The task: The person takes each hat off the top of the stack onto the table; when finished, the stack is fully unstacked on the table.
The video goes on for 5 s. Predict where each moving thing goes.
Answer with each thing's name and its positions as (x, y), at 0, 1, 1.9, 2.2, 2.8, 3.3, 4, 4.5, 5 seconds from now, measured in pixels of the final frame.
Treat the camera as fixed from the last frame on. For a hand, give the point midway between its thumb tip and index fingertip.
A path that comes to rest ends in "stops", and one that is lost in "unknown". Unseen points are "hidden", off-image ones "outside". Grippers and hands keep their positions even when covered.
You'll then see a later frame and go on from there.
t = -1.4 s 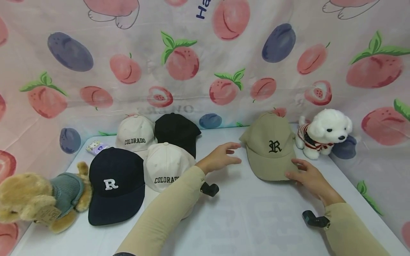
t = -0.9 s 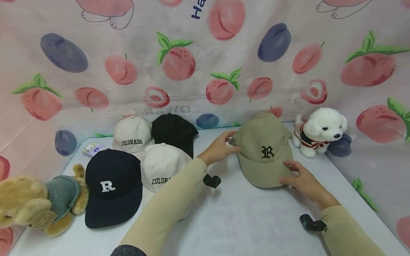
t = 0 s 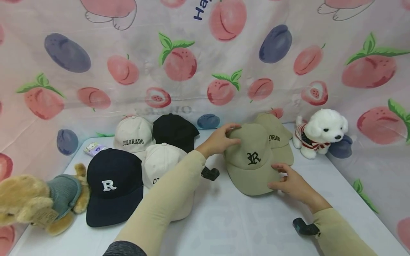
khaki cap with black letter R: (250, 159) (235, 162) (226, 171) (223, 173) (221, 176) (222, 177) (221, 181) stops
left hand: (242, 133) (231, 131) (224, 140) (221, 142) (222, 144) (224, 144) (224, 147) stops
right hand: (270, 174) (256, 175) (247, 185) (244, 186) (241, 189) stops

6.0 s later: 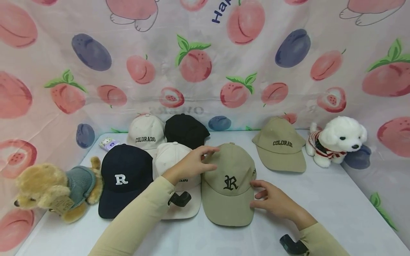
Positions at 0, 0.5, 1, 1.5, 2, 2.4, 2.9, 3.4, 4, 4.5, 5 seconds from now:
khaki COLORADO cap: (281, 144) (281, 144) (281, 144) (281, 144) (279, 144) (279, 143) (276, 143) (262, 141) (250, 138) (243, 137) (236, 135)
left hand: (220, 157) (219, 166) (219, 173) (218, 176) stops
right hand: (251, 192) (265, 181) (283, 171) (298, 163) (301, 160) (297, 157) (290, 157) (277, 155) (266, 152) (262, 152) (256, 150)

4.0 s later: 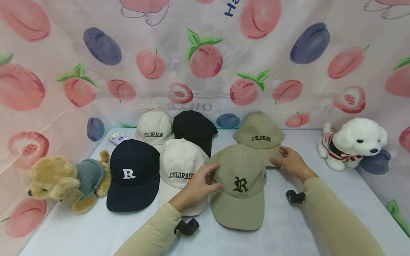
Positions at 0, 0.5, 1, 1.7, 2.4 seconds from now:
khaki COLORADO cap: (259, 138) (252, 136) (245, 134) (240, 133) (238, 132)
right hand: (276, 152) (272, 152) (265, 150) (261, 149) (260, 148)

